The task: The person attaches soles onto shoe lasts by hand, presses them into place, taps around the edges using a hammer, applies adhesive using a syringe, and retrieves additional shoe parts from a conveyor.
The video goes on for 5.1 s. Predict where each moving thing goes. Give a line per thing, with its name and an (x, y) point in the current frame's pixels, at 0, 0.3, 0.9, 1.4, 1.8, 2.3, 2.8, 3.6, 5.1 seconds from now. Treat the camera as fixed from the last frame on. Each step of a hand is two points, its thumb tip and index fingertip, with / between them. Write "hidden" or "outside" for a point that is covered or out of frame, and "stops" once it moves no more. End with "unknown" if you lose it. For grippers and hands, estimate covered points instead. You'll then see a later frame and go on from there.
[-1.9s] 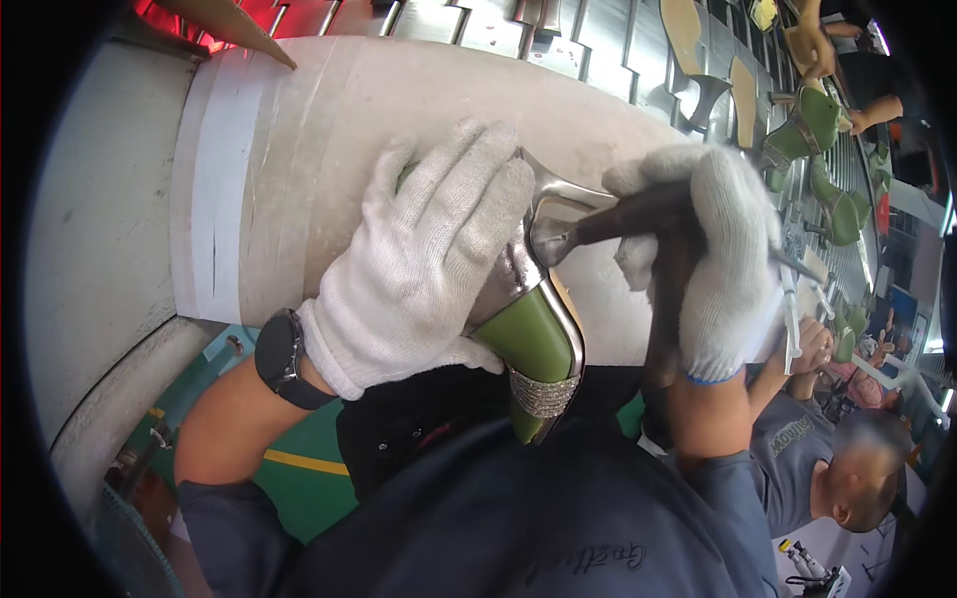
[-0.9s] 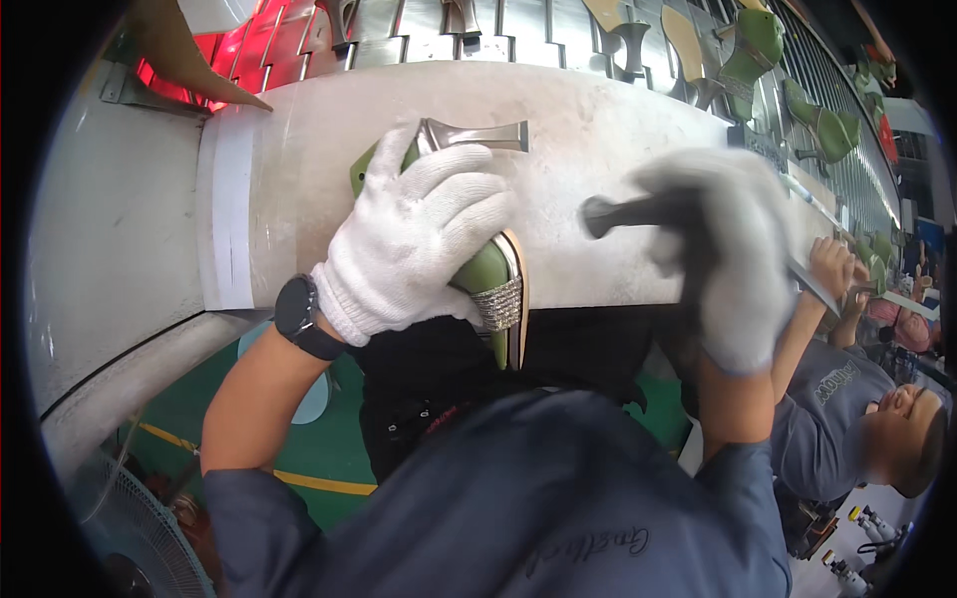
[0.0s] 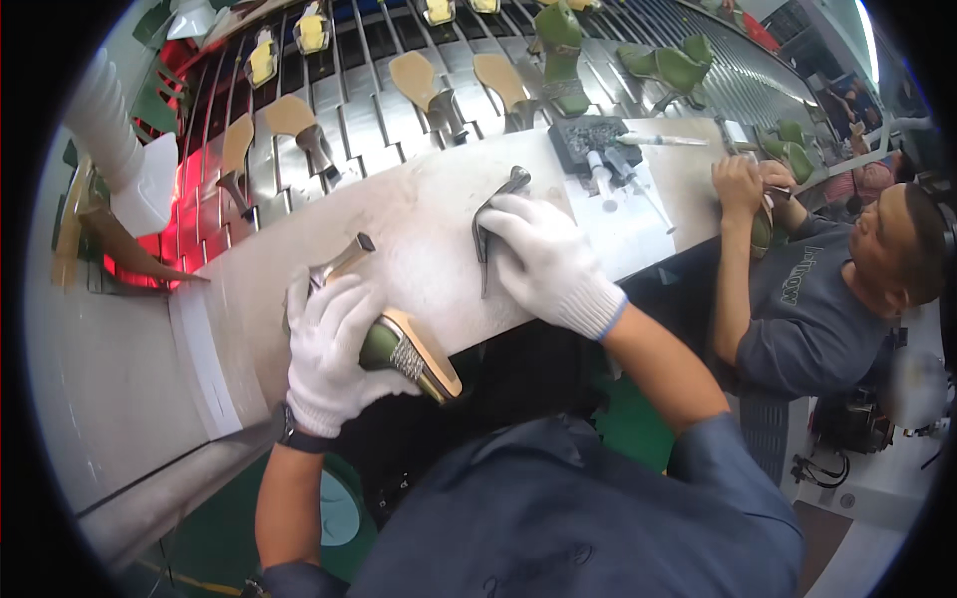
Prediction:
green high-heeled shoe with rhinestone strap: (377, 332) (373, 325) (383, 327) (376, 334) (378, 331) (379, 333) (381, 330) (373, 341) (326, 382)
glue syringe: (601, 176) (604, 181) (346, 340) (338, 338) (350, 332) (358, 330) (379, 332) (568, 247) (579, 175)
left hand: (410, 367)/(377, 290) (305, 287)/(308, 263) (318, 285)/(316, 264) (316, 285)/(312, 265) (310, 288)/(308, 264) (307, 287)/(307, 264) (309, 282)/(307, 262) (299, 299)/(306, 272) (312, 387)/(302, 359)
right hand: (506, 253)/(493, 226) (581, 210)/(605, 166) (441, 434)/(384, 330) (422, 418)/(378, 331) (426, 390)/(395, 323) (422, 366)/(411, 315) (456, 394)/(421, 325) (590, 246)/(578, 223) (351, 397)/(339, 356)

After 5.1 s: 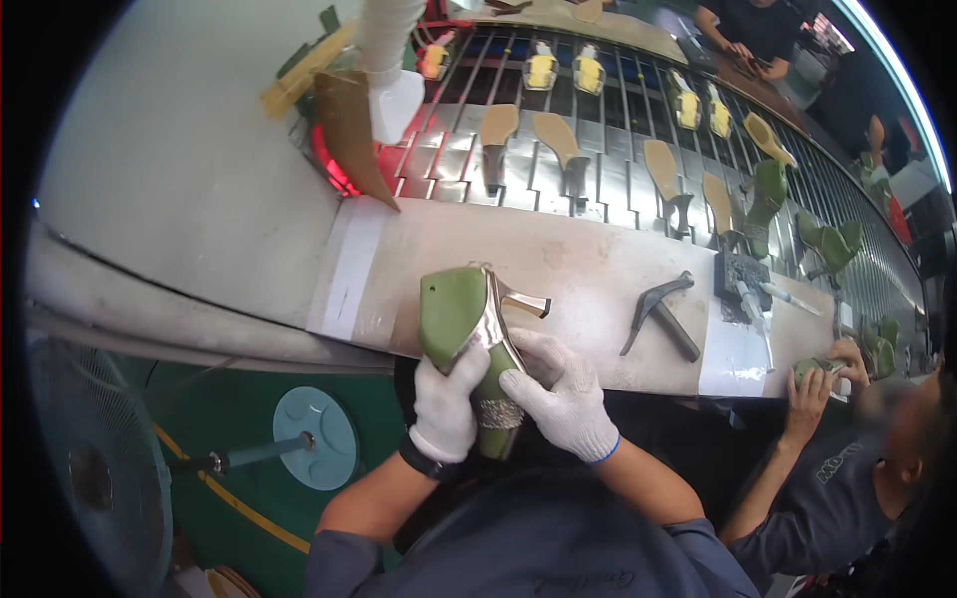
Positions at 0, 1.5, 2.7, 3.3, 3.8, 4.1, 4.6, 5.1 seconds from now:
green high-heeled shoe with rhinestone strap: (478, 351) (304, 235) stops
green shoe last with upper: (719, 115) (719, 115) (639, 112) (447, 168) (451, 175) (454, 171) (572, 72) (592, 80)
tan sole with metallic heel: (719, 206) (748, 181) (692, 127) (618, 281) (703, 126) (648, 166) (624, 185) (695, 124)
left hand: (482, 346)/(478, 322) (485, 331)/(479, 286) (564, 279)/(557, 215) (465, 172)/(457, 151) (442, 171)/(455, 159) (437, 172)/(451, 164) (574, 57)/(563, 56) (601, 64)/(587, 69)
right hand: (509, 372)/(515, 337) (735, 159)/(740, 161) (674, 130)/(685, 144) (616, 243)/(600, 251) (680, 108)/(687, 125) (634, 148)/(650, 159) (639, 192)/(645, 188) (692, 135)/(692, 137)

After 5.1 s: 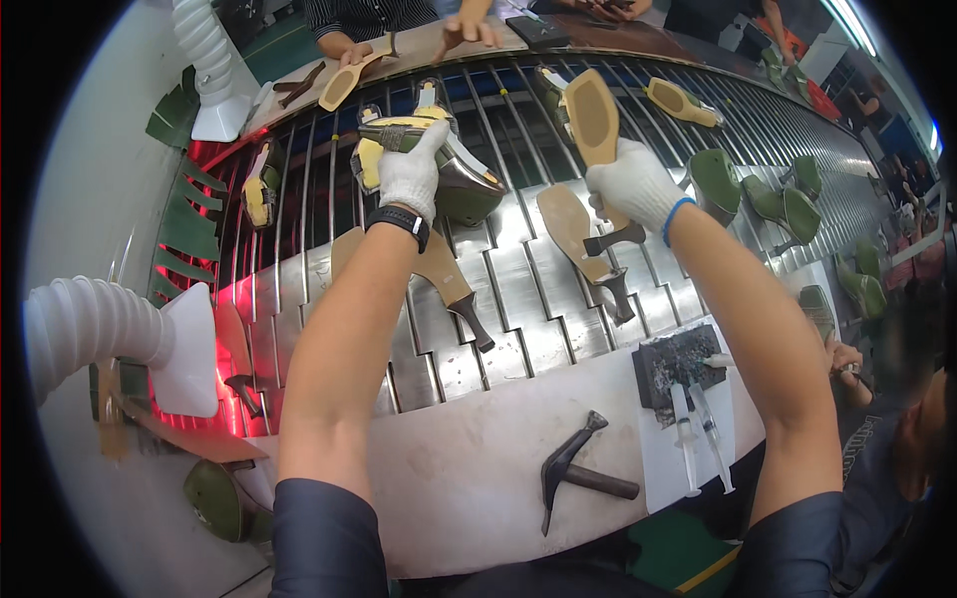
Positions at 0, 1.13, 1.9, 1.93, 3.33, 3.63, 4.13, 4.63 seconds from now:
green shoe last with upper: (437, 161) outside hidden hidden hidden hidden hidden hidden
green shoe last with upper: (556, 99) (556, 115) (337, 516) (338, 515) (313, 545) (333, 515) (357, 501) (308, 548)
tan sole with metallic heel: (597, 142) (595, 87) (440, 421) (454, 430) (450, 492) (504, 574) (485, 522) (475, 541)
left hand: (445, 120)/(432, 129) (461, 258)/(406, 184) (306, 531)/(305, 486) (303, 531)/(308, 487) (320, 579)/(300, 505) (320, 535)/(322, 467) (305, 488)/(345, 448) (286, 579)/(287, 482)
right hand: (600, 172)/(599, 170) (580, 116)/(616, 107) (438, 425)/(469, 375) (446, 423)/(475, 367) (492, 538)/(488, 525) (507, 587)/(498, 581) (472, 535)/(470, 528) (469, 551)/(460, 546)

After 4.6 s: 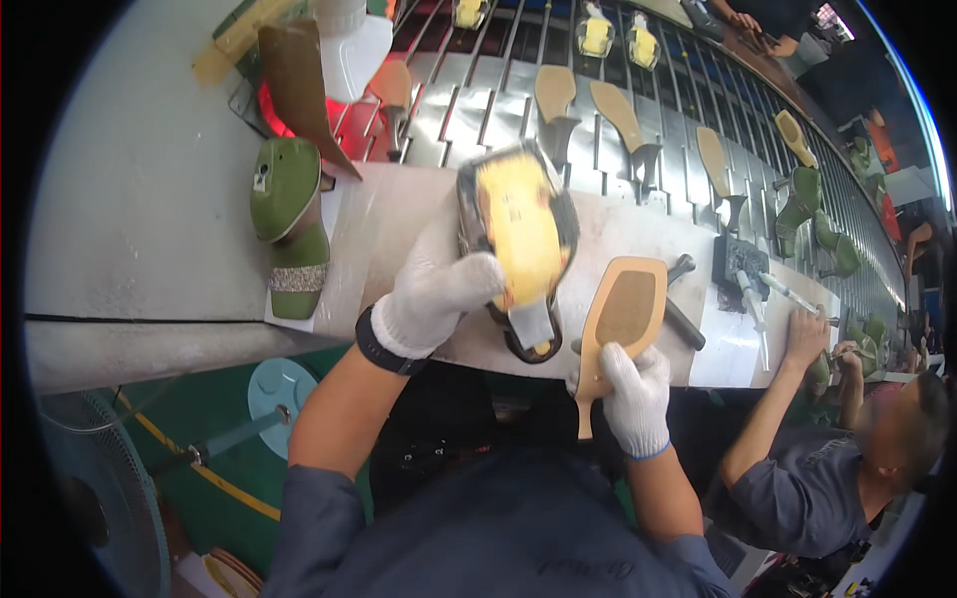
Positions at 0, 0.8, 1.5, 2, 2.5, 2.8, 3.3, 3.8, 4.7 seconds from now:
green shoe last with upper: (519, 247) (523, 290) (526, 295) (541, 296) (473, 341) (470, 296) (506, 284) (469, 259) (428, 314)
tan sole with metallic heel: (616, 329) (546, 362) (538, 372) (543, 369) (515, 408) (527, 317) (568, 274) (493, 319) (382, 357)
left hand: (503, 263)/(525, 171) (573, 399)/(582, 237) (545, 324)/(577, 250) (528, 313)/(583, 254) (508, 333)/(532, 307) (450, 140)/(568, 172) (516, 170)/(568, 142) (426, 229)/(461, 207) (407, 307)/(380, 260)
right hand: (612, 336)/(587, 339) (539, 391)/(508, 392) (529, 395)/(498, 400) (543, 386)/(513, 403) (481, 427)/(479, 424) (542, 336)/(508, 345) unknown

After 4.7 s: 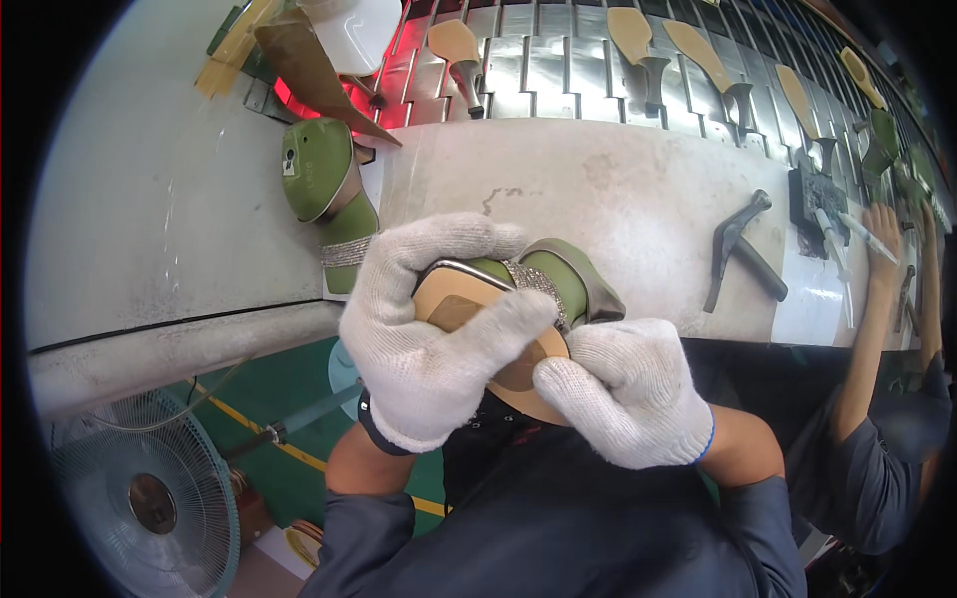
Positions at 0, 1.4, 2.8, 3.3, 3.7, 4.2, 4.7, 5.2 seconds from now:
green shoe last with upper: (546, 287) (548, 299) (559, 259) (564, 256) (568, 250) (559, 250) (563, 251) (572, 254)
tan sole with metallic heel: (493, 344) (583, 285) (592, 262) (602, 250) (607, 248) (598, 248) (599, 246) (608, 255)
left hand: (522, 283)/(482, 228) (545, 169)/(564, 168) (585, 122)/(597, 140) (586, 136)/(604, 133) (604, 189)/(606, 134) (594, 193)/(592, 128) (599, 178)/(593, 124) (607, 167)/(604, 128)
right hand: (537, 372)/(573, 383) (600, 252)/(604, 176) (581, 192)/(579, 158) (599, 203)/(604, 187) (616, 212)/(612, 179) (608, 204)/(608, 206) (598, 201)/(602, 195) (589, 222)/(601, 196)

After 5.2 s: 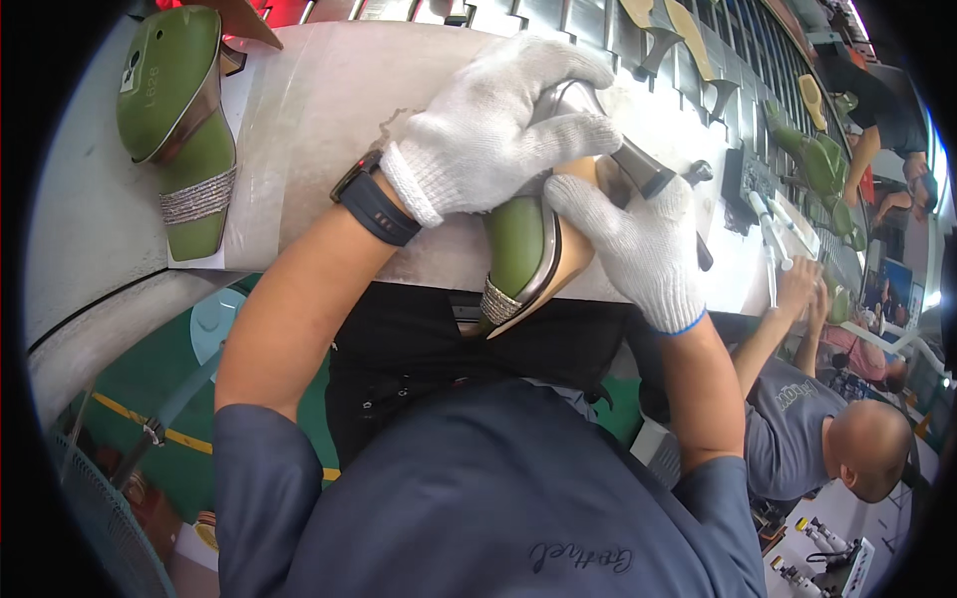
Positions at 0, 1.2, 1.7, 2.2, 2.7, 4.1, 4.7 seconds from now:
cobbler's hammer: (697, 202) (697, 202) (697, 202) (697, 202) (697, 202) (668, 207) (730, 166)
green shoe last with upper: (523, 224) (522, 183) (507, 183) (515, 183) (530, 208) (576, 187) (593, 186)
tan sole with metallic heel: (571, 232) (516, 230) (497, 237) (530, 250) (537, 249) (590, 221) (614, 191)
left hand: (600, 125)/(600, 78) (501, 260)/(491, 169) (510, 272)/(496, 178) (554, 317)/(513, 205) (510, 238)/(534, 146) (556, 222)/(585, 132) (599, 199)/(617, 116)
right hand: (554, 186)/(568, 157) (557, 212)/(567, 157) (514, 255)/(548, 155) (556, 228)/(548, 145) (546, 232)/(553, 145) (682, 228)/(690, 183) (728, 136)/(699, 119)

